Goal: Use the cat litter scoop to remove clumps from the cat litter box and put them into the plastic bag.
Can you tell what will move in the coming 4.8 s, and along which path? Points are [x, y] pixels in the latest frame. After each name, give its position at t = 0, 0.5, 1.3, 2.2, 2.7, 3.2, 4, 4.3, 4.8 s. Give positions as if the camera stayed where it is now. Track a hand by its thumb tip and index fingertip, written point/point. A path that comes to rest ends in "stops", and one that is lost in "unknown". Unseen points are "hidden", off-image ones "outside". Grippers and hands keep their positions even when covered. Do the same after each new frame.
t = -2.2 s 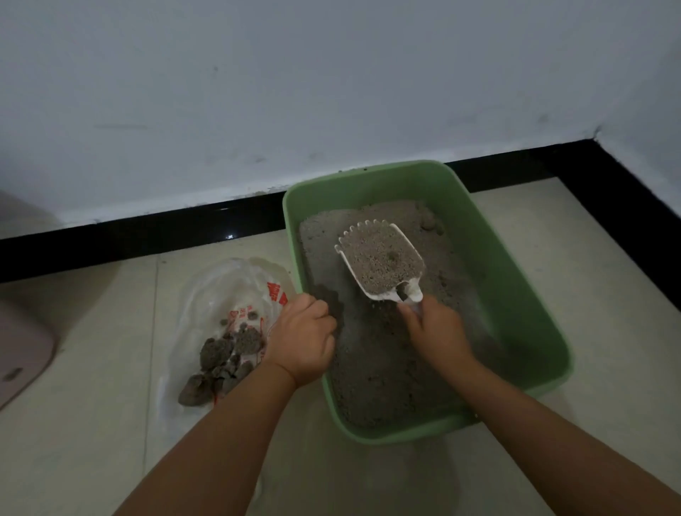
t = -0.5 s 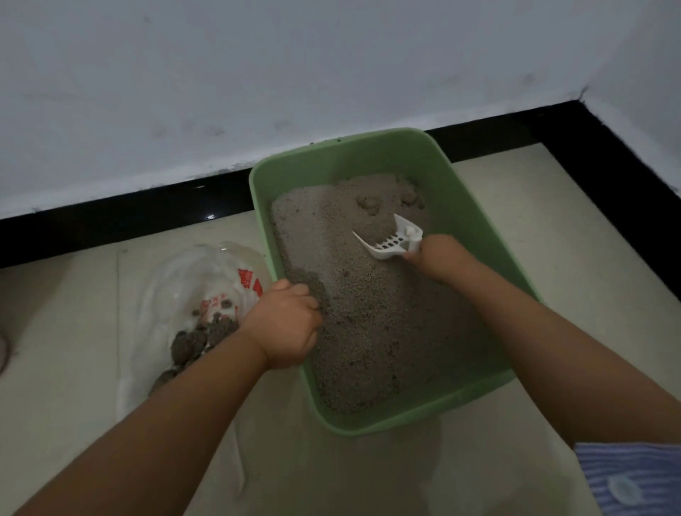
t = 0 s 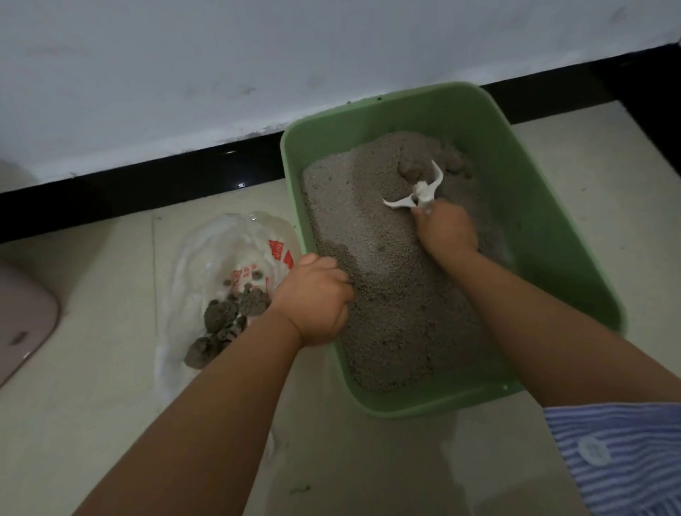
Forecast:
white slotted litter scoop: [416, 193] [422, 222] [435, 235] [432, 234] [375, 232] [251, 274] [467, 219] [445, 185] [448, 167]
clear plastic bag with red print: [227, 303] [227, 303] [227, 303] [227, 303] [227, 303] [233, 318] [224, 285] stops
rounded gray litter clump: [411, 169] [429, 216] [444, 237] [437, 238] [380, 231] [216, 323] hidden hidden hidden
left hand: [348, 300]/[331, 312] [345, 305]/[327, 315] [341, 327]/[329, 323] [368, 363]/[344, 341] [288, 328]/[276, 296] [183, 306]/[182, 279] [352, 287]/[326, 298] [351, 282]/[327, 297] [351, 278]/[328, 294]
right hand: [418, 201]/[426, 204] [441, 255]/[453, 259] [461, 273]/[478, 290] [454, 272]/[465, 287] [404, 269]/[422, 282] [304, 290]/[300, 280] [482, 226]/[485, 217] [453, 182]/[473, 193] [464, 201]/[469, 211]

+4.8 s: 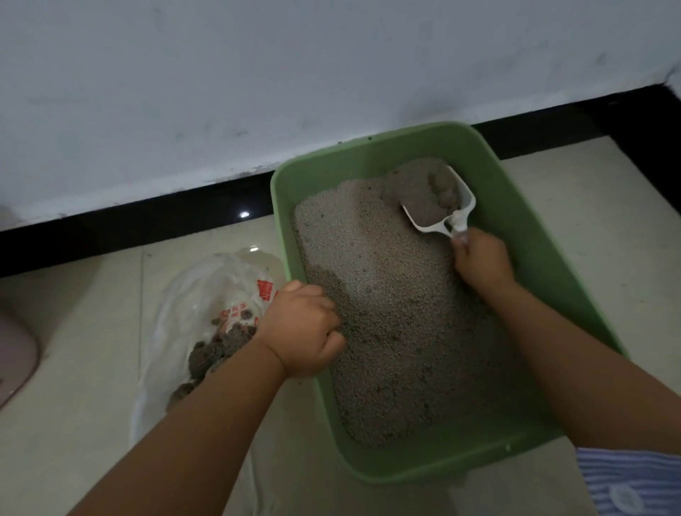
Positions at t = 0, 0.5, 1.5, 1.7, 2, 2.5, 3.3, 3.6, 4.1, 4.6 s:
white slotted litter scoop: [441, 204] [418, 232] [306, 299] [249, 326] [239, 316] [498, 241] [483, 314] [399, 334] [371, 285] [442, 272]
clear plastic bag with red print: [211, 332] [211, 332] [225, 354] [218, 360] [222, 362] [213, 354] stops
lumpy gray litter clump: [443, 187] [413, 228] [306, 301] [239, 357] hidden hidden hidden hidden hidden hidden
left hand: [340, 323]/[316, 340] [342, 327]/[321, 331] [183, 361]/[151, 342] [158, 364]/[165, 380] [162, 358]/[148, 329] [343, 355]/[319, 371] [339, 348]/[326, 359] [335, 350]/[326, 359] [329, 349]/[320, 361] [327, 349]/[318, 360]
right hand: [457, 238]/[464, 247] [444, 273]/[461, 294] [356, 335]/[363, 336] [308, 365]/[304, 339] [312, 367]/[296, 315] [557, 256]/[557, 250] [533, 310]/[553, 319] [413, 339]/[430, 357] [392, 306]/[403, 324] [474, 312]/[483, 331]

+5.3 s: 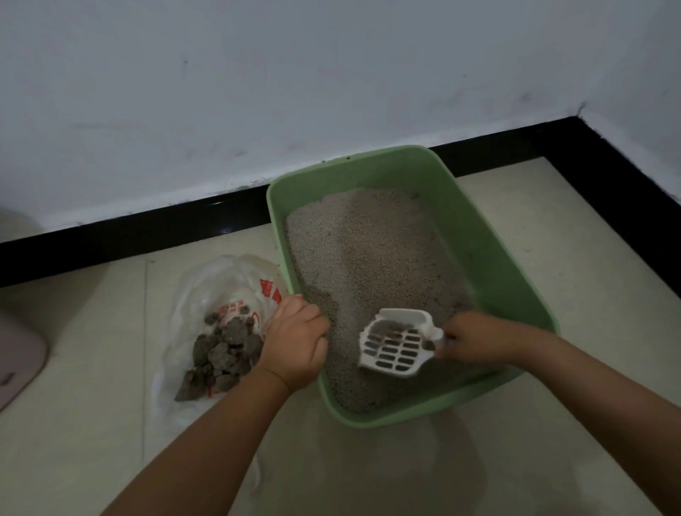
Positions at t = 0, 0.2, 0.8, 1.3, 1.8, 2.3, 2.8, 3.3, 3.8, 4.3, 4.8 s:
white slotted litter scoop: [400, 342] [369, 329] [335, 280] [367, 246] [380, 246] [415, 262] [433, 293] [376, 268] [373, 250] [375, 254] [369, 255]
right hand: [426, 345]/[448, 356] [380, 334]/[380, 335] [339, 287]/[345, 300] [383, 276]/[390, 284] [401, 278]/[407, 283] [436, 286]/[445, 295] [453, 304]/[475, 313] [370, 271]/[376, 264] [384, 273]/[397, 289] [393, 283]/[403, 285] [390, 286]/[400, 285]

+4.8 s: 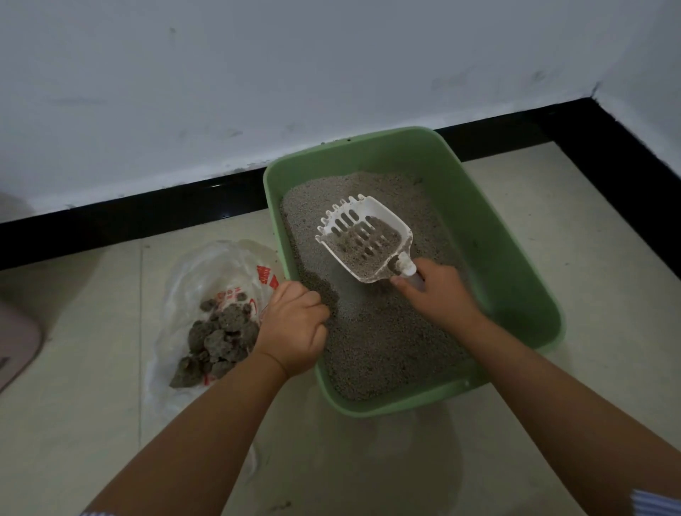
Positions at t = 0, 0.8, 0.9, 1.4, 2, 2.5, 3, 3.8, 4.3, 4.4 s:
white slotted litter scoop: [369, 241] [441, 213] [435, 201] [391, 187] [357, 215] [352, 222] [393, 209] [399, 214] [378, 218] [368, 218]
left hand: [320, 314]/[309, 327] [322, 292]/[323, 297] [329, 291]/[326, 299] [315, 270]/[306, 283] [320, 265]/[314, 275] [306, 265]/[300, 273] [313, 287]/[306, 299] [316, 291]/[309, 305] [315, 287]/[310, 301] [315, 285]/[310, 300]
right hand: [390, 274]/[401, 273] [457, 218]/[475, 237] [459, 211]/[476, 221] [396, 176]/[422, 179] [352, 215]/[364, 219] [380, 226]/[386, 241] [416, 222]/[430, 241] [428, 249]/[436, 246] [404, 240]/[413, 249] [394, 229]/[409, 245]

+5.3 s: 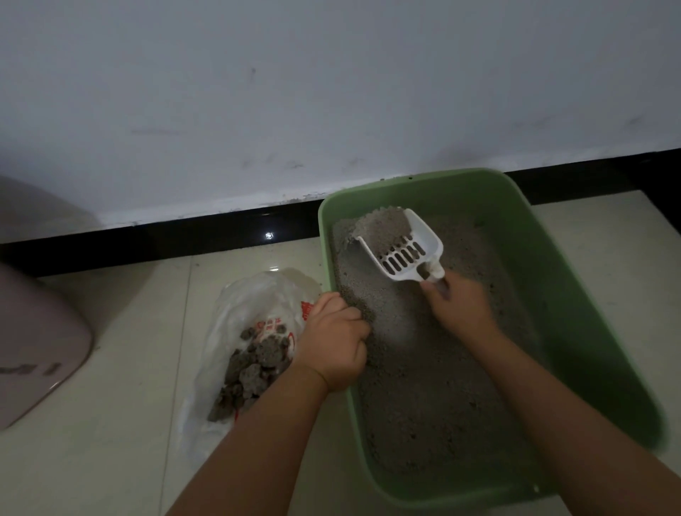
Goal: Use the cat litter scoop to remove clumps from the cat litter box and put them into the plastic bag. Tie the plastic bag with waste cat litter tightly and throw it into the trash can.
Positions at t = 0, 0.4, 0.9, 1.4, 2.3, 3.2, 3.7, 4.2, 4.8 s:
white slotted litter scoop: [404, 249] [467, 307] [485, 381] [348, 452] [119, 489] [521, 491] outside stops
clear plastic bag with red print: [250, 353] [250, 353] [250, 353] [250, 353] [253, 372] [250, 379] [250, 379] [224, 375] [151, 378]
left hand: [360, 335]/[353, 346] [360, 340]/[354, 354] [359, 378]/[357, 367] [243, 364]/[220, 326] [179, 358]/[182, 383] [371, 419]/[355, 416] [225, 396]/[173, 349] [151, 421]/[175, 415] [83, 303]/[48, 298]
right hand: [424, 277]/[429, 282] [462, 318]/[463, 311] [479, 352]/[480, 341] [410, 360]/[411, 351] [379, 356]/[373, 361] [534, 408]/[555, 417] [345, 337]/[360, 335] [279, 318]/[275, 333] [244, 219]/[220, 214]

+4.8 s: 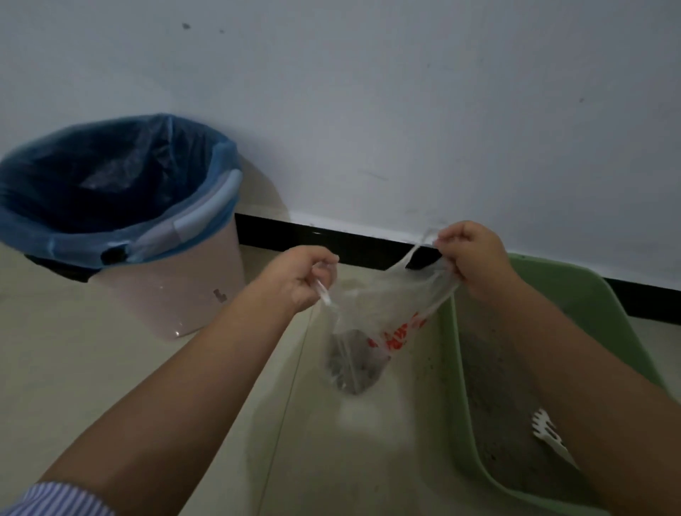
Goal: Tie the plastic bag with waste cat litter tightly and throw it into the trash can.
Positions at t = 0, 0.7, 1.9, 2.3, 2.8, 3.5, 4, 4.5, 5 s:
clear plastic bag with red print: [370, 325] [400, 322] [374, 379] [363, 384] [357, 383] [366, 392] [364, 380] [377, 390] [365, 401]
left hand: [333, 266]/[327, 256] [306, 212]/[315, 200] [325, 305]/[326, 331] [316, 323]/[328, 327] [338, 361]/[346, 346] [373, 356]/[364, 380] [351, 328]/[355, 332] [365, 336]/[382, 340] [316, 329]/[305, 376]
right hand: [440, 248]/[440, 241] [499, 231]/[517, 217] [420, 308]/[412, 322] [403, 344]/[400, 346] [374, 338]/[371, 352] [390, 374]/[382, 380] [387, 357]/[382, 356] [406, 329]/[412, 334] [440, 358]/[461, 369]

